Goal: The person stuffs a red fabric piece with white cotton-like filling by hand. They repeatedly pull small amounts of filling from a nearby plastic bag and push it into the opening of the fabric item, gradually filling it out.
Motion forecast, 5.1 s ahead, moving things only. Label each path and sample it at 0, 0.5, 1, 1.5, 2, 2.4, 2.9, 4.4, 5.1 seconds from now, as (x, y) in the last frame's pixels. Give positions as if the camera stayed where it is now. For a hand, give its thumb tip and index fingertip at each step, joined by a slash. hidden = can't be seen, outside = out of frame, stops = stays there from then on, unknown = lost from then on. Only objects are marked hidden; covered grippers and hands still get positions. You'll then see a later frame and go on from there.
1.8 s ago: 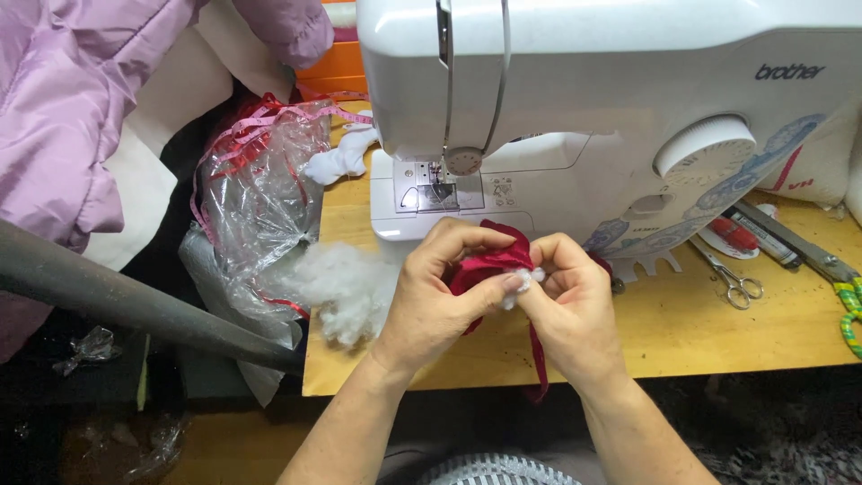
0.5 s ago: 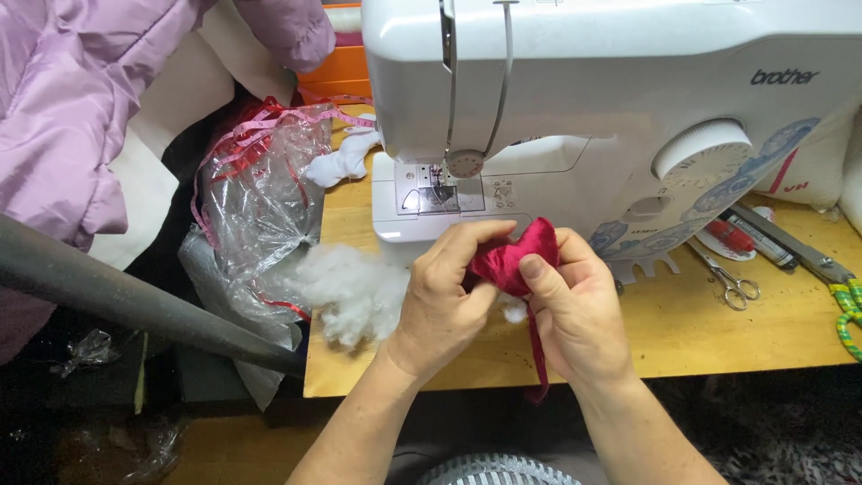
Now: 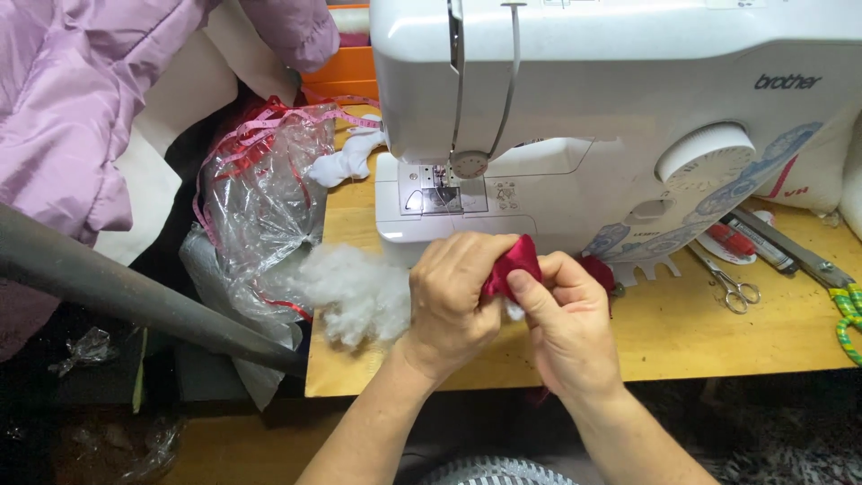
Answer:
red velvet fabric piece: (512, 267) (504, 246) (513, 247) (504, 247) (526, 248) (518, 238) (510, 251) (516, 244) (500, 247)
left hand: (500, 277)/(515, 248) (509, 285)/(496, 274) (522, 271)/(479, 239) (490, 261)/(455, 217) (525, 292)/(524, 275) (519, 313)/(529, 229) (521, 297)/(508, 274) (484, 267)/(479, 263) (482, 265)/(474, 253)
right hand: (517, 278)/(522, 281) (561, 251)/(532, 249) (547, 262)/(540, 273) (515, 296)/(520, 273) (554, 264)/(548, 238) (527, 261)/(522, 216) (554, 258)/(520, 222) (555, 257)/(560, 207) (561, 271)/(571, 187)

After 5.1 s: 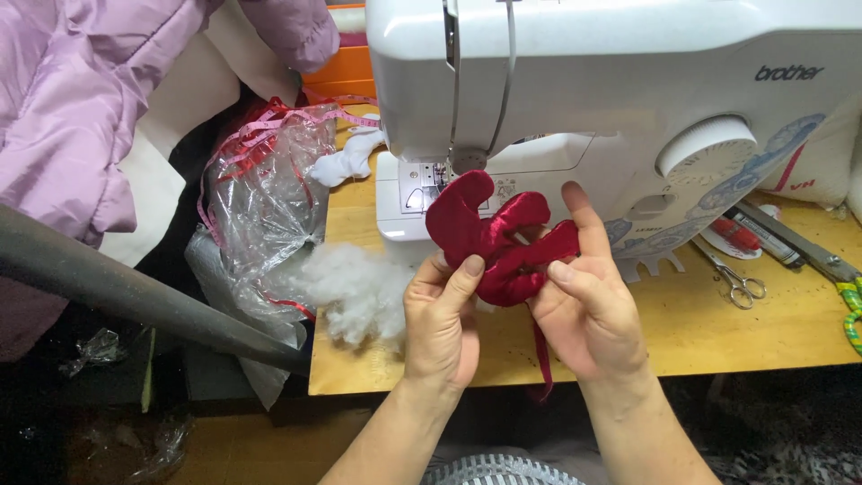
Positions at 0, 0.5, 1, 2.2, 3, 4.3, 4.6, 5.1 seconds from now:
red velvet fabric piece: (496, 242) (505, 238) (504, 250) (525, 250) (555, 237) (513, 236) (517, 229) (510, 229)
left hand: (478, 261)/(470, 249) (514, 278)/(474, 295) (518, 285)/(529, 297) (530, 301)/(534, 273) (467, 301)/(471, 296) (512, 289)/(511, 269) (524, 280)/(510, 270) (526, 273)/(495, 251)
right hand: (555, 264)/(565, 181) (548, 279)/(595, 199) (528, 296)/(552, 256) (535, 278)/(532, 248) (581, 251)/(594, 241) (529, 269)/(524, 265) (533, 268)/(536, 270) (531, 277)/(526, 279)

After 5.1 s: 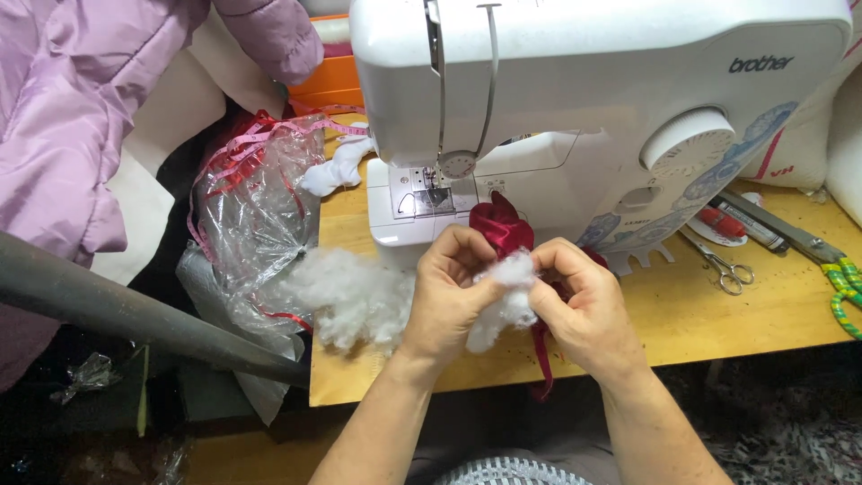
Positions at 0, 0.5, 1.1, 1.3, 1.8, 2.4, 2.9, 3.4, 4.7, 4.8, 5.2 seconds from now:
red velvet fabric piece: (504, 232) (510, 230) (499, 231) (499, 228) (500, 231) (481, 224) (498, 221) (492, 228) (502, 217) (509, 216) (518, 221)
tuft of white stuffing: (505, 292) (517, 287) (491, 279) (481, 305) (495, 306) (507, 286) (498, 271) (469, 271) (491, 268) stops
left hand: (522, 274)/(490, 254) (516, 270)/(518, 269) (486, 270)/(472, 244) (490, 263)/(468, 257) (507, 274)/(492, 255) (490, 260)/(468, 256) (497, 271)/(489, 250) (494, 268)/(475, 242) (488, 259)/(479, 261) (495, 260)/(500, 255) (498, 293)/(498, 300)
right hand: (527, 278)/(522, 280) (534, 277)/(530, 276) (513, 275)/(512, 279) (510, 273)/(511, 273) (516, 272)/(515, 273) (533, 257)/(530, 248) (507, 261)/(513, 252) (502, 277)/(504, 278) (505, 264)/(503, 270) (508, 262)/(509, 267) (506, 271)/(505, 279)

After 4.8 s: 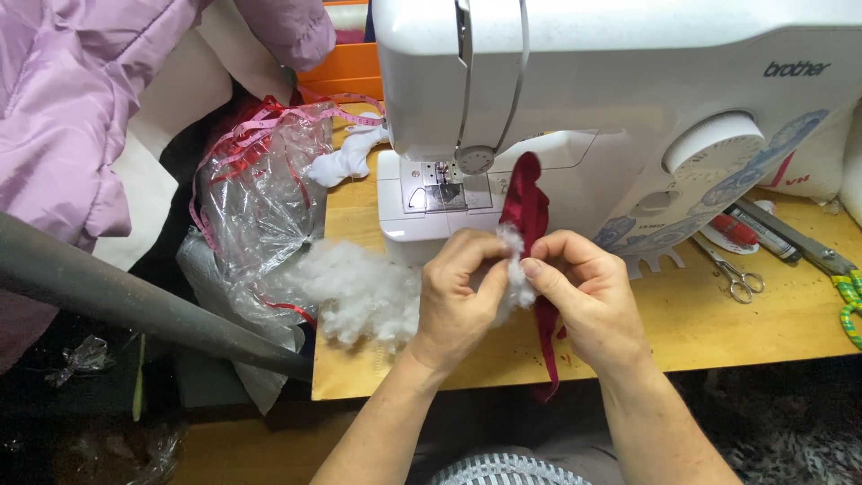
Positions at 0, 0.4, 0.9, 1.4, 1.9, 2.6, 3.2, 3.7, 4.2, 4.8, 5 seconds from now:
red velvet fabric piece: (525, 214) (534, 219) (520, 218) (532, 217) (551, 208) (529, 217) (531, 214) (521, 211) (520, 215) (528, 221) (534, 214)
tuft of white stuffing: (512, 268) (508, 266) (489, 259) (508, 263) (519, 252) (501, 265) (503, 253) (512, 256) (511, 273) (498, 270) (520, 265)
left hand: (509, 258)/(515, 253) (510, 292)/(509, 299) (496, 262)/(476, 238) (493, 277)/(505, 281) (518, 276)/(527, 243) (503, 257)/(483, 242) (506, 266)/(513, 272) (513, 245)/(490, 202) (503, 236)/(503, 250) (496, 245)/(478, 247) (504, 260)/(511, 251)
right hand: (523, 261)/(523, 266) (519, 270)/(518, 278) (512, 275)/(510, 282) (518, 267)/(518, 276) (529, 253)/(523, 262) (521, 267)/(518, 275) (512, 263)/(510, 270) (540, 243)/(539, 240) (518, 250)/(514, 251) (517, 267)/(507, 280) (546, 248)/(536, 258)

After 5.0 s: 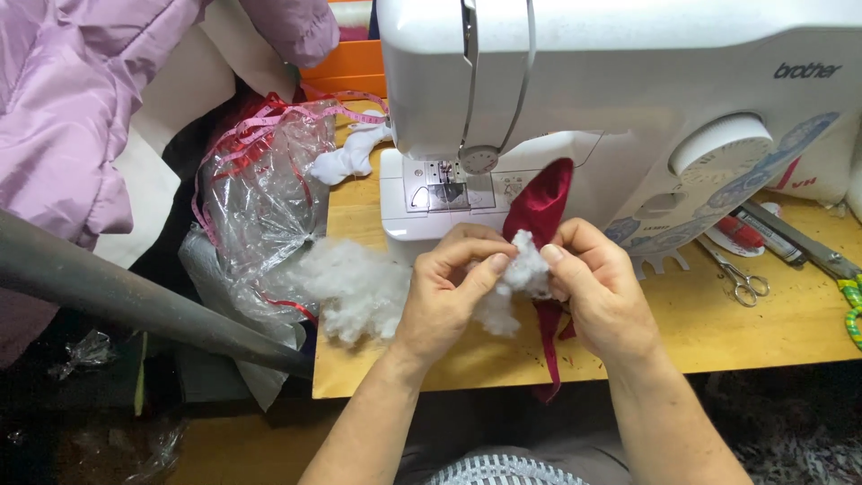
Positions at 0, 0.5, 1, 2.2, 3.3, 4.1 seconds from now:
red velvet fabric piece: (539, 216) (519, 230) (556, 223) (527, 241) (527, 216) (530, 255)
tuft of white stuffing: (524, 267) (538, 261) (551, 255) hidden hidden hidden
small clump of white stuffing: (496, 315) (496, 315) (496, 315) (532, 308) (536, 277) (509, 269)
left hand: (509, 262)/(516, 253) (502, 263)/(498, 247) (525, 342)/(485, 305) (520, 267)/(506, 256) (530, 253)/(521, 261) (504, 267)/(515, 267)
right hand: (550, 250)/(540, 260) (525, 283)/(523, 300) (584, 235)/(583, 247) (538, 281)/(538, 295) (539, 267)/(534, 276) (549, 268)/(562, 225)

